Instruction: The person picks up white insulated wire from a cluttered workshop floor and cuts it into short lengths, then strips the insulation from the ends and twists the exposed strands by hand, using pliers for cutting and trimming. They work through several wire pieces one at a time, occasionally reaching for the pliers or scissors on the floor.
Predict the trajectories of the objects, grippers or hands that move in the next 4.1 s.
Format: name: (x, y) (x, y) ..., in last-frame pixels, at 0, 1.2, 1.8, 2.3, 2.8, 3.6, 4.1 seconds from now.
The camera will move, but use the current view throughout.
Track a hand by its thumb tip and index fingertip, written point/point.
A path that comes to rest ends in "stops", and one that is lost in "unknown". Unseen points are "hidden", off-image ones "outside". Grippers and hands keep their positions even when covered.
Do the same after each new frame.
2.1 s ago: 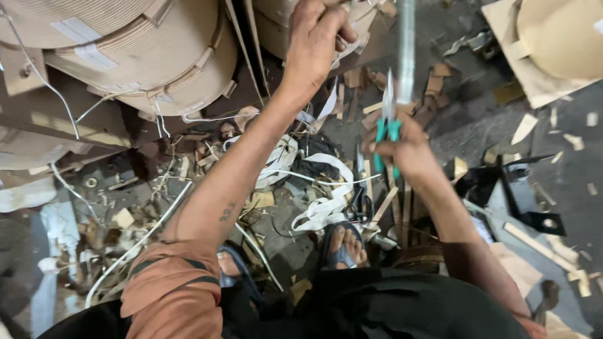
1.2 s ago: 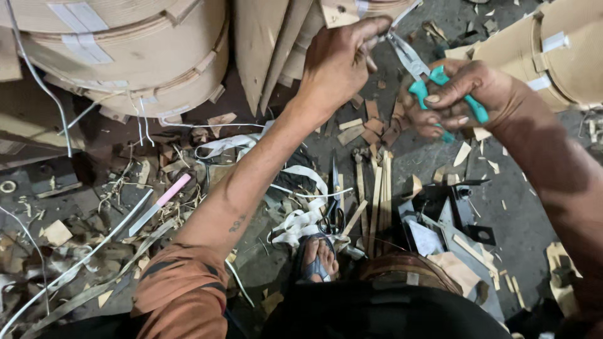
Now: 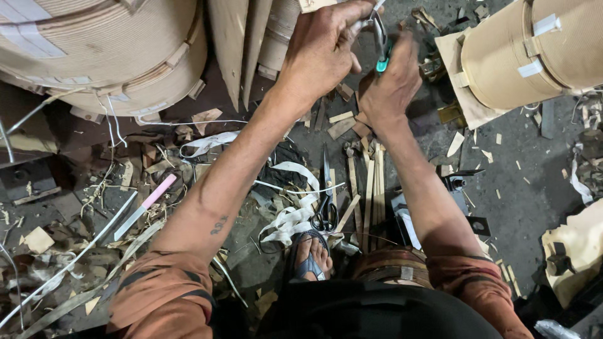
green-handled pliers: (383, 49) (400, 49) (413, 33) (380, 59) (389, 62) (436, 30) (356, 72)
left hand: (355, 26)/(376, 1) (353, 29)/(372, 11) (352, 27)/(373, 12) (341, 31)/(366, 14) (346, 39)/(373, 13) (345, 39)/(365, 27) (344, 44)/(374, 17)
right hand: (381, 60)/(398, 32) (412, 74)/(410, 48) (453, 49)/(440, 13) (377, 85)/(365, 84) (390, 96)/(375, 90) (481, 38)/(461, 37) (320, 97)/(339, 57)

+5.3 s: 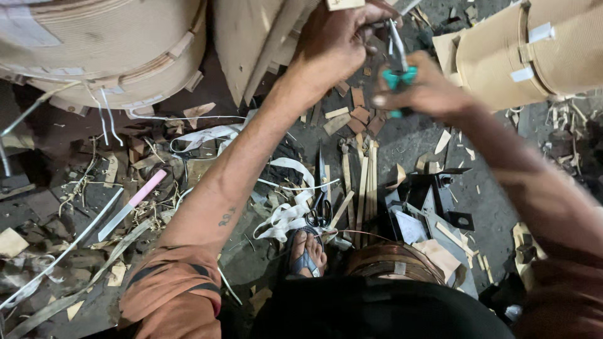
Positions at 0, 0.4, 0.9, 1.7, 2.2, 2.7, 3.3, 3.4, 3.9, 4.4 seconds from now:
green-handled pliers: (399, 66) (366, 73) (421, 54) (419, 47) (376, 65) (424, 37) (430, 32) (428, 41) (378, 60) (382, 54)
left hand: (363, 37)/(392, 20) (351, 41)/(387, 23) (363, 40)/(393, 15) (367, 36)/(396, 13) (366, 36)/(396, 15) (363, 33)/(393, 6) (374, 29)/(396, 12) (370, 29)/(393, 13) (357, 38)/(390, 19) (362, 35)/(389, 16)
right hand: (376, 103)/(390, 101) (347, 94)/(337, 81) (405, 75)/(421, 61) (407, 78)/(431, 77) (349, 79)/(356, 63) (424, 62)/(435, 58) (439, 64)/(460, 51) (425, 74)/(462, 62) (350, 77)/(345, 51) (371, 72)/(363, 31)

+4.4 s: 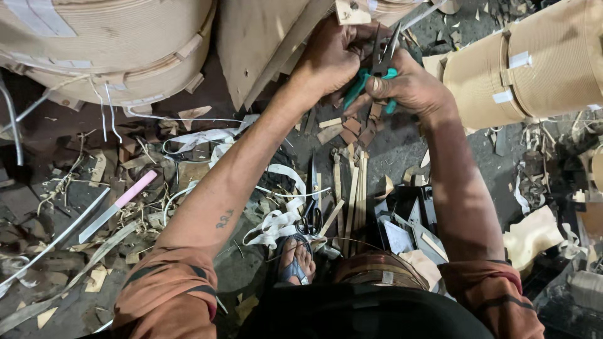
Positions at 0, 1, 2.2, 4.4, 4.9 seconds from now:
green-handled pliers: (379, 70) (382, 67) (338, 171) (307, 217) (303, 216)
right hand: (368, 85)/(361, 47) (354, 86)/(366, 62) (324, 173)/(323, 167) (306, 197)/(299, 194) (306, 214)/(297, 208)

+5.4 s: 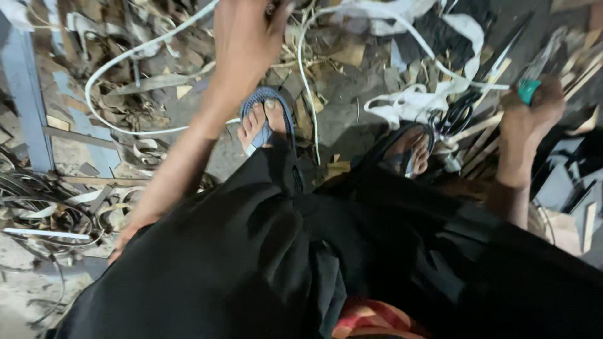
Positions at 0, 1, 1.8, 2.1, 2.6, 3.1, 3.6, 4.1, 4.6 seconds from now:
green-handled pliers: (529, 85) (541, 51) stops
black-handled scissors: (476, 87) (476, 87) (476, 87) (476, 87) (476, 87) (476, 87) (476, 87) (476, 87) (492, 84)
white insulated wire: (339, 9) outside (260, 10) (279, 50) (265, 52) (268, 97) (255, 92) stops
left hand: (296, 7)/outside (251, 109)/(263, 96) (352, 57)/(363, 48) (349, 90)/(350, 78) (349, 124)/(351, 118) (360, 105)/(358, 101) (364, 93)/(370, 91) (331, 23)/(337, 20) (328, 25)/(330, 14)
right hand: (512, 97)/(523, 86) (446, 113)/(467, 111) (475, 121)/(486, 113) (446, 118)/(454, 98) (374, 148)/(369, 136) (420, 92)/(419, 81) (406, 84)/(411, 73) (460, 105)/(475, 97) (450, 106)/(461, 109)

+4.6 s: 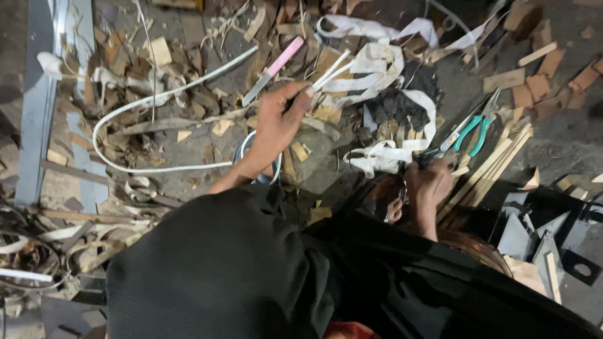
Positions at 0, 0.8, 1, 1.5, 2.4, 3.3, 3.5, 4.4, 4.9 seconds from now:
black-handled scissors: (445, 146) (345, 151) (339, 152) (333, 156) (334, 163) (341, 165) (341, 163) (353, 168) (353, 175)
white insulated wire: (247, 141) (241, 150) (240, 151) (241, 149) (242, 151) (247, 151) (247, 151) (258, 146) (266, 149)
left hand: (310, 93)/(312, 86) (312, 104)/(312, 107) (315, 118)/(312, 120) (311, 124)/(311, 129) (317, 136)/(313, 142) (320, 141)/(317, 144) (320, 142)/(318, 144) (322, 155)/(329, 157) (334, 151)/(339, 144)
right hand: (416, 165)/(426, 168) (355, 203)/(359, 173) (353, 206)/(358, 184) (333, 194)/(351, 188) (336, 209)/(347, 197) (338, 215)/(346, 192) (338, 215)/(348, 196) (348, 213)/(351, 207) (355, 227)/(360, 214)

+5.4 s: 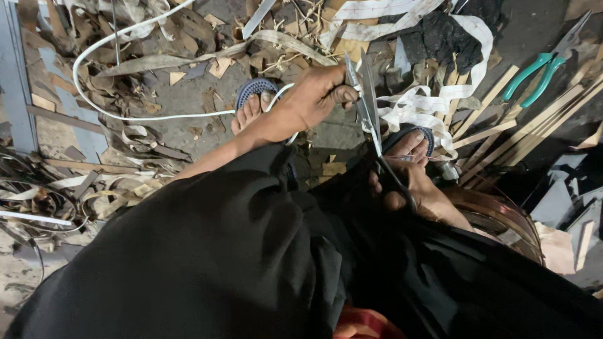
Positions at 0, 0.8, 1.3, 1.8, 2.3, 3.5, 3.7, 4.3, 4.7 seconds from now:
black-handled scissors: (375, 134) (438, 107) (426, 77) (418, 81) (416, 86) (430, 95) (380, 124) (356, 108) (350, 113)
white insulated wire: (279, 94) (290, 129) (282, 106) (280, 107) (279, 107) (293, 133) (299, 135) (303, 137) (297, 132)
left hand: (346, 89)/(353, 88) (324, 76)/(352, 47) (355, 122)/(389, 66) (376, 129)/(392, 89) (351, 121)/(387, 85) (329, 62)/(330, 68) (329, 64)/(335, 69) (332, 79)/(330, 83) (323, 76)/(321, 85)
right hand: (385, 193)/(396, 172) (396, 145)/(414, 123) (376, 118)/(396, 99) (375, 124)/(397, 107) (370, 133)/(387, 112) (416, 146)/(414, 136) (389, 172)/(400, 140) (358, 156)/(373, 134) (359, 154)/(368, 137)

